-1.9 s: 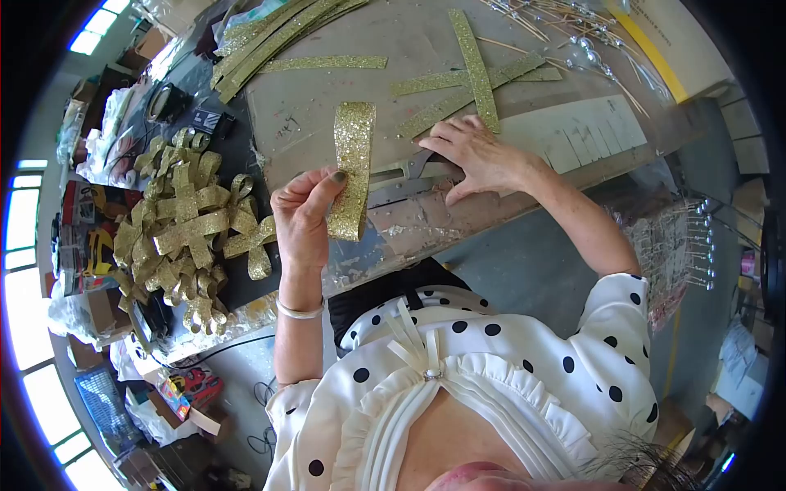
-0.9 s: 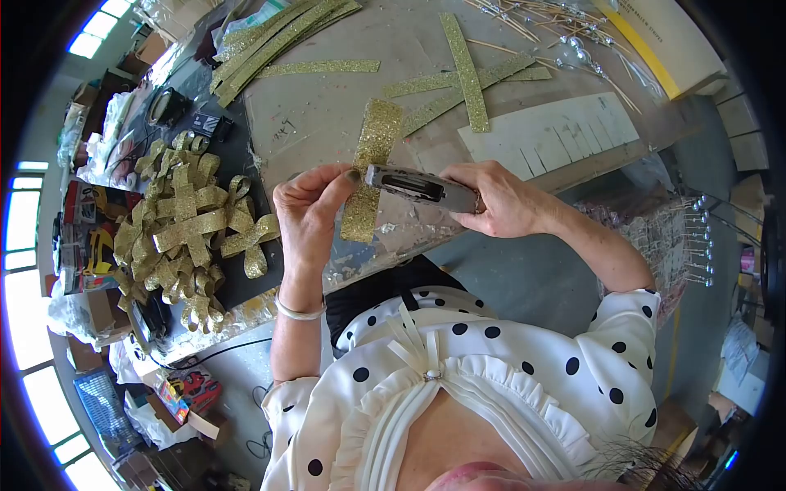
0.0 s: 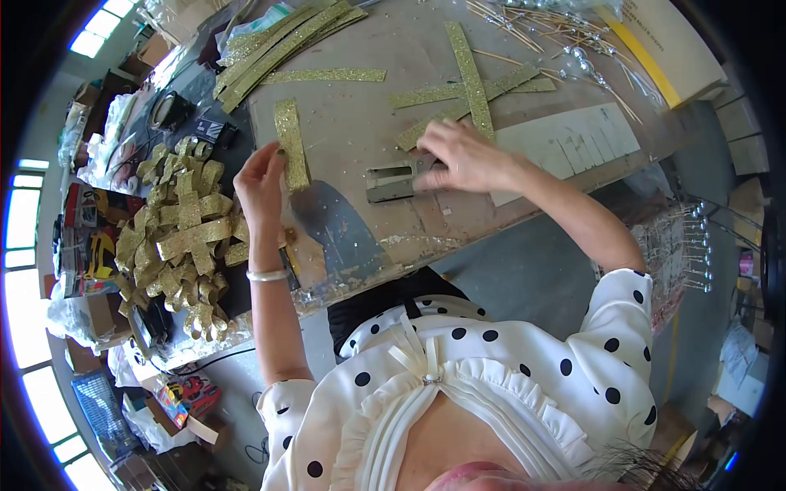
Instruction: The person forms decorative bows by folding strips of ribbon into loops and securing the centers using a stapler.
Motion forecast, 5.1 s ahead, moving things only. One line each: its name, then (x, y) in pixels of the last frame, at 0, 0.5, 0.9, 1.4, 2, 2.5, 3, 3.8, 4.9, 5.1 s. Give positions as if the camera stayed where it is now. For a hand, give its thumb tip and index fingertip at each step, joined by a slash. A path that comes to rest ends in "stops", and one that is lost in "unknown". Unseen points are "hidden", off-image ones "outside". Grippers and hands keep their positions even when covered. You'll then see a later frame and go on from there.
gold glitter ribbon loop: (291, 145) (308, 126) stops
gold glitter ribbon strip: (470, 80) (471, 74) (472, 83) (549, 107) (505, 127) (539, 144) (554, 137) (465, 204) (482, 188) (489, 186)
left hand: (281, 157)/(278, 148) (335, 153)/(321, 128) (434, 117)/(433, 111) (382, 94)/(385, 92) (436, 98)/(442, 100) (507, 143)/(515, 139) (423, 161)/(429, 155) (424, 190)/(428, 188) (459, 203)/(461, 190) (461, 204)/(466, 191)
right hand: (423, 187)/(432, 147) (480, 86)/(489, 87) (473, 83)/(483, 88) (535, 87)/(537, 101) (539, 90)/(544, 105) (582, 107)/(566, 89) (609, 115)/(597, 113) (471, 169)/(472, 183) (533, 180)/(527, 181) (489, 199)/(482, 206)

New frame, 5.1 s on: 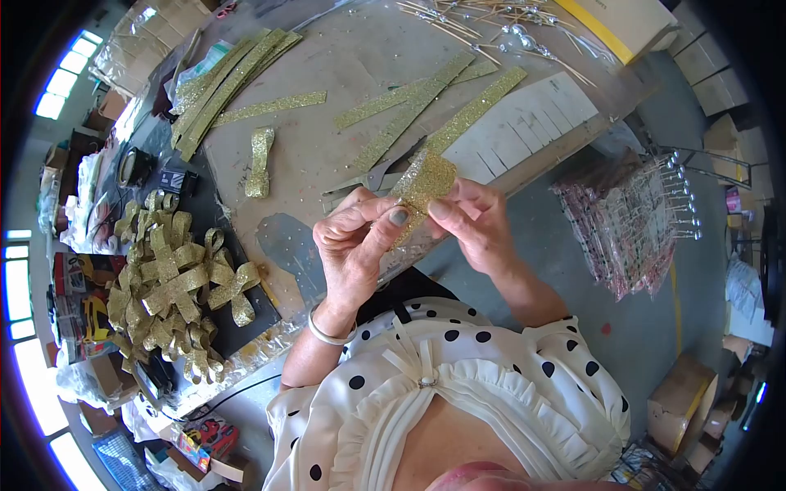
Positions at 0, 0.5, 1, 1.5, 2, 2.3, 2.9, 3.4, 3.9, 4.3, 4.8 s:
gold glitter ribbon strip: (415, 196) (419, 198) (416, 200) (416, 199) (414, 199) (379, 192) (391, 214) (355, 210) (349, 225) (362, 215) (357, 225)
left hand: (400, 217)/(403, 202) (406, 224)/(407, 205) (404, 225)/(403, 210) (399, 219)/(400, 208) (394, 220)/(398, 210) (361, 218)/(360, 201) (387, 271)/(385, 259) (345, 233)/(347, 220) (341, 239)/(343, 226) (343, 231)/(343, 222) (346, 229)/(354, 226)
right hand: (429, 204)/(425, 212) (433, 204)/(424, 198) (431, 206)/(425, 201) (430, 208)/(424, 200) (424, 215)/(423, 213) (419, 171)/(420, 172) (398, 169)/(394, 174) (380, 197)/(385, 203) (365, 236)/(366, 232) (371, 222)/(380, 225) (367, 224)/(350, 221)

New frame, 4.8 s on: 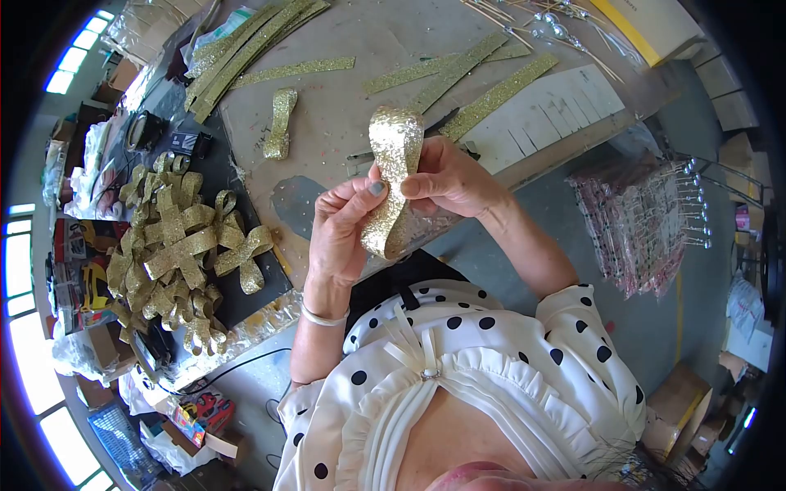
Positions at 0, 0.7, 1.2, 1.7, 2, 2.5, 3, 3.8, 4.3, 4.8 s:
grey metal plier stapler: (364, 162) (408, 150) (414, 185) (406, 183) (386, 184) (358, 178) stops
gold glitter ribbon loop: (280, 124) (280, 124) (280, 124) (280, 124) (280, 124) (280, 124) (279, 114) (304, 136) (313, 142) (320, 146)
gold glitter ribbon strip: (393, 184) (317, 167) (342, 167) (347, 175) (273, 147) (317, 126) (329, 78) (291, 150) (301, 156) (307, 157)
left hand: (379, 189)/(387, 186) (303, 174)/(307, 167) (323, 176)/(327, 167) (328, 179)/(335, 172) (260, 153)/(263, 148) (300, 138)/(309, 131) (279, 123)/(272, 124) (298, 155)/(310, 151) (308, 161)/(317, 162) (318, 163)/(326, 163)
right hand: (408, 182)/(386, 179) (478, 175)/(444, 163) (459, 213)/(429, 186) (439, 208)/(437, 183) (410, 207)/(415, 159) (321, 134)/(330, 139) (339, 87)/(343, 90) (321, 127)/(331, 123) (328, 147)/(332, 153) (338, 150)/(334, 153)

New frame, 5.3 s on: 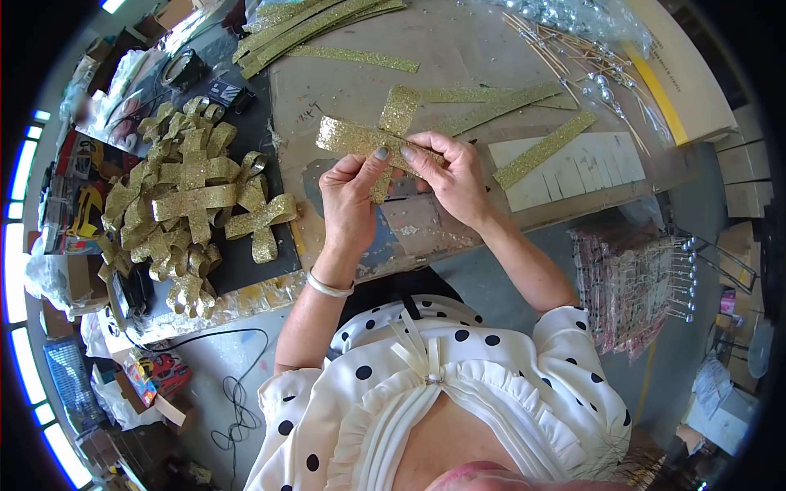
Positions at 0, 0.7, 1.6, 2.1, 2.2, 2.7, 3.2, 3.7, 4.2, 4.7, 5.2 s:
grey metal plier stapler: (407, 182) (407, 182) (407, 182) (407, 182) (407, 182) (407, 182) (407, 182) (417, 179) (446, 163) (434, 208) (426, 204)
gold glitter ribbon loop: (391, 137) (398, 154) (398, 167) (398, 180) (400, 185) (399, 186) (394, 188) (336, 191) (314, 194) (337, 194) (344, 193)
gold glitter ribbon strip: (373, 145) (382, 165) (384, 175) (385, 186) (385, 190) (383, 190) (377, 190) (336, 197) (316, 203) (332, 204) (337, 198)
left hand: (382, 153)/(389, 154) (388, 171)/(394, 176) (388, 184)/(394, 188) (388, 195)/(394, 203) (390, 199)/(396, 205) (388, 201)/(394, 203) (385, 200)/(391, 205) (334, 200)/(342, 206) (323, 208)/(327, 205) (338, 211)/(339, 203) (348, 206)/(354, 203)
right hand: (408, 149)/(401, 148) (406, 167)/(403, 172) (407, 182)/(405, 188) (407, 193)/(407, 199) (408, 196)/(408, 204) (406, 199)/(406, 205) (403, 198)/(403, 205) (441, 204)/(428, 147) (466, 219)/(432, 181) (477, 224)/(445, 183) (472, 216)/(441, 172)

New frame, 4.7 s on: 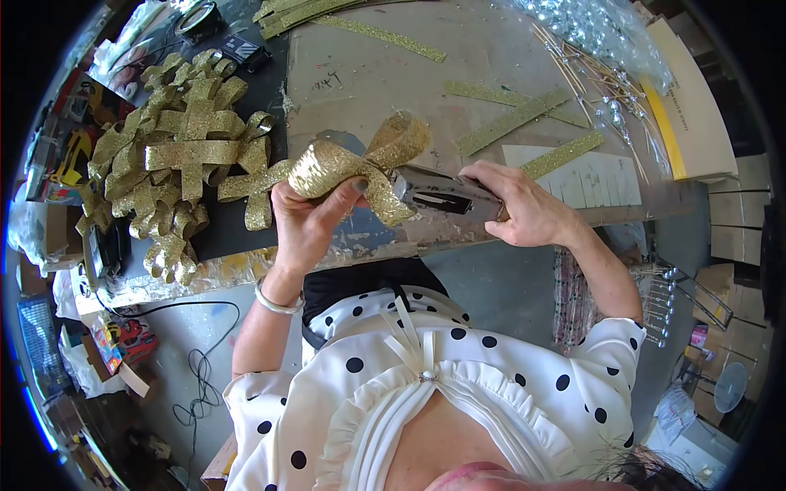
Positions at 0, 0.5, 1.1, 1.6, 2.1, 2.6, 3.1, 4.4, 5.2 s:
grey metal plier stapler: (452, 196) (444, 190) (449, 190) (445, 190) (464, 169) (452, 204) (440, 206) (371, 123) (371, 123)
gold glitter ribbon loop: (383, 157) (392, 161) (401, 162) (401, 163) (356, 114) (390, 179) (388, 194) hidden hidden
gold glitter ribbon strip: (354, 173) (360, 168) (371, 162) (378, 157) (337, 124) (379, 163) (358, 156) hidden hidden
gold glitter ribbon strip: (513, 101) (513, 101) (513, 101) (513, 101) (513, 101) (513, 101) (513, 101) (513, 101) (547, 147)
gold glitter ribbon strip: (513, 122) (513, 122) (513, 122) (513, 122) (513, 122) (513, 122) (513, 122) (519, 120) (594, 84)
left hand: (360, 181)/(361, 174) (371, 178)/(376, 176) (376, 180)/(383, 179) (372, 161)/(379, 148) (331, 145)/(328, 131) (374, 195)/(386, 192) (367, 194)/(375, 188) (411, 188)/(422, 163) (507, 98)/(504, 102)
right hand: (491, 219)/(467, 174) (486, 210)/(465, 161) (481, 205)/(469, 162) (471, 206)/(465, 167) (474, 196)/(485, 156) (453, 246)/(452, 242) (440, 238)/(439, 248) (525, 125)/(519, 118) (573, 106)/(575, 114)

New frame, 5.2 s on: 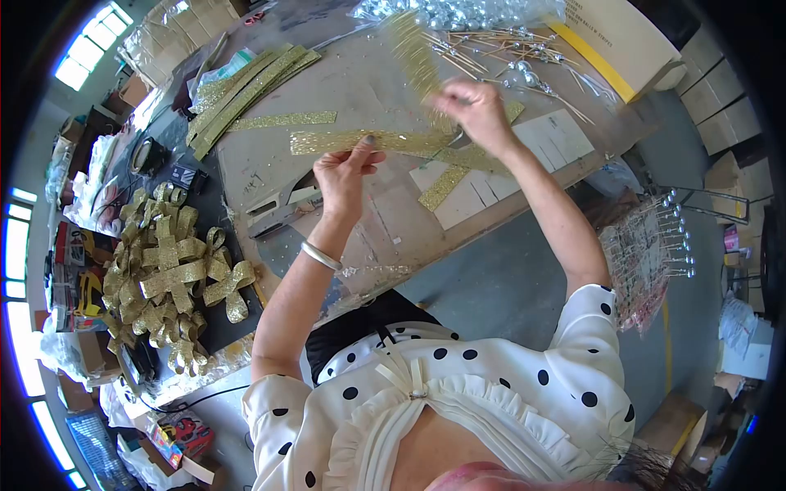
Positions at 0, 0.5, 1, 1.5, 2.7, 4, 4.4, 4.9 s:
gold glitter ribbon strip: (442, 153) (424, 148) stops
gold glitter ribbon strip: (366, 144) (302, 125) (313, 127) stops
gold glitter ribbon strip: (424, 76) (592, 36) (382, 112) (341, 179) (352, 201) (379, 227) (365, 227) (347, 204)
left hand: (369, 138)/(371, 141) (293, 134)/(302, 132) (388, 136)/(390, 126) (340, 171)/(346, 162) (316, 158)/(323, 158) (375, 262)/(393, 252) (379, 256)/(389, 254) (345, 257)/(357, 247)
right hand: (430, 106)/(439, 111) (585, 45)/(577, 45) (407, 124)/(414, 125) (377, 178)/(375, 177) (418, 223)/(393, 234) (387, 229)/(375, 234) (388, 275)/(385, 253) (423, 232)/(408, 227)

